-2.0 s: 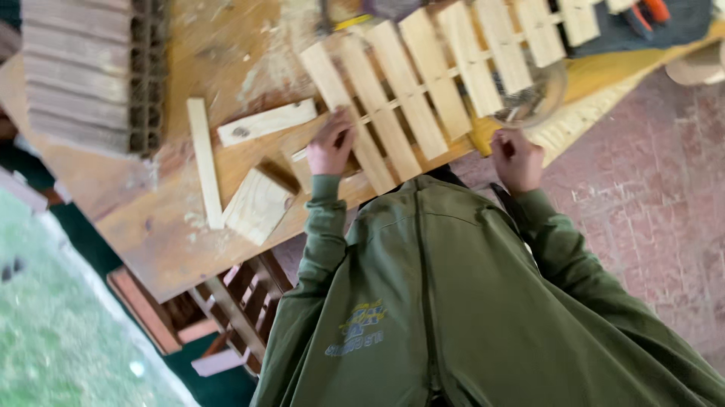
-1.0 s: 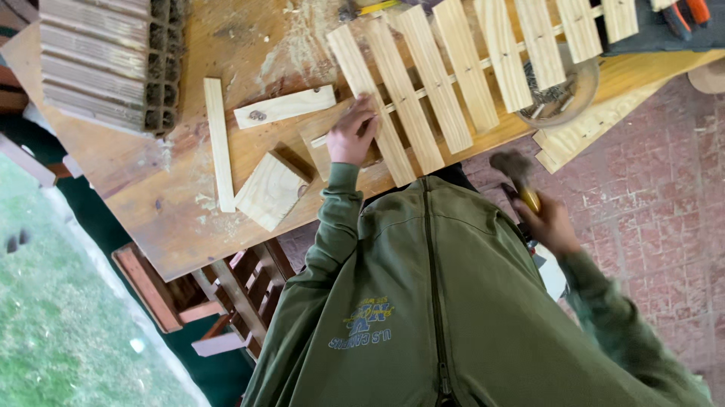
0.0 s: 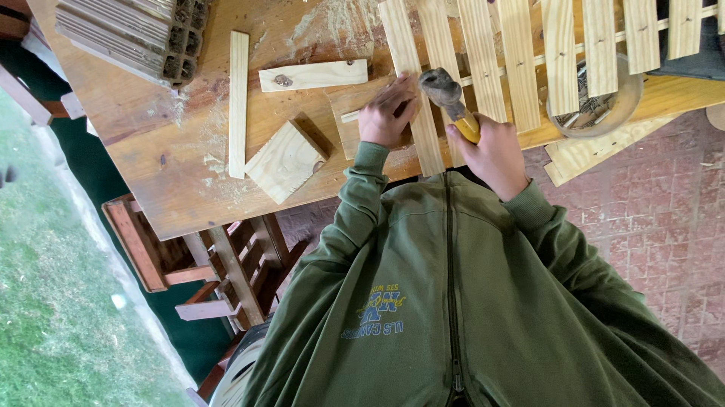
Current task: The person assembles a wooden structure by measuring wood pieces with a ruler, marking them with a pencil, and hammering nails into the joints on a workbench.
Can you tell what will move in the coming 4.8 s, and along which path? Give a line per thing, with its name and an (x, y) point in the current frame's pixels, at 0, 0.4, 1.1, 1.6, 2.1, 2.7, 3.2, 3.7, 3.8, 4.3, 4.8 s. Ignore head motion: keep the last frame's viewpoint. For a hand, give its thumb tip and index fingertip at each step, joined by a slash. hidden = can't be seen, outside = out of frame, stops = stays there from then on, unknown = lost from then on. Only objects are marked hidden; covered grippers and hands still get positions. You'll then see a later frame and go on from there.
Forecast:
yellow-handled hammer: (457, 111) (445, 118) (443, 122) (441, 121) (449, 115) (442, 112) (438, 118) (434, 115) (436, 109) (440, 111) (436, 120)
left hand: (415, 98)/(414, 98) (414, 99)/(415, 82) (420, 101)/(413, 98) (420, 99)/(413, 95) (418, 100)/(412, 95) (421, 105)/(404, 85) (421, 106)/(403, 78) (420, 105)/(400, 76) (420, 105)/(398, 72) stops
right hand: (447, 128)/(471, 144) (438, 136)/(461, 143) (437, 135)/(453, 148) (438, 134)/(455, 144) (444, 134)/(459, 146) (441, 131)/(458, 139) (438, 134)/(455, 141) (435, 133)/(453, 137) (437, 128)/(455, 134) (438, 129)/(453, 137) (432, 140)/(454, 149)

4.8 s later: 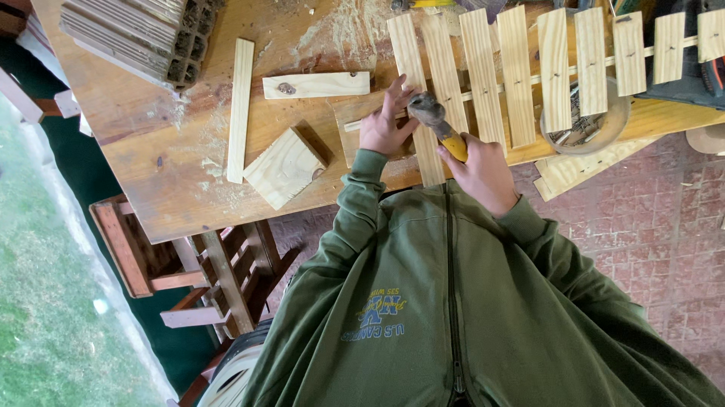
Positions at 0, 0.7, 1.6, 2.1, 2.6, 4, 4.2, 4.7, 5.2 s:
left hand: (425, 120)/(406, 79) (425, 119)/(402, 76) (424, 117)/(401, 74) (425, 119)/(402, 76) (425, 117)/(395, 70) (418, 121)/(390, 71) stops

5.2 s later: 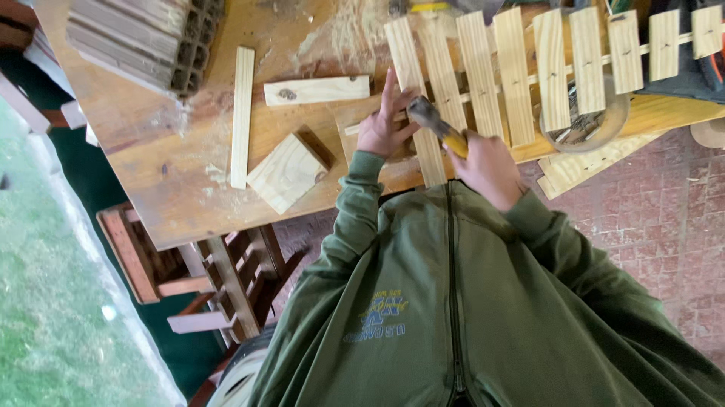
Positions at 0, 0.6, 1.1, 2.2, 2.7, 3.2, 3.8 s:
yellow-handled hammer: (442, 129) (451, 116) (447, 120) (450, 130) (449, 124) (540, 183) (529, 161)
left hand: (421, 124)/(387, 73) (425, 123)/(388, 70) (425, 124)/(389, 72) (425, 122)/(389, 71) (426, 125)/(391, 73) (403, 116)/(422, 108) (409, 119)/(396, 110)
right hand: (442, 148)/(461, 154) (450, 139)/(462, 139) (446, 142)/(465, 144) (444, 144)/(460, 151) (446, 146)/(468, 147) (522, 200)/(533, 210) (518, 172)/(530, 187)

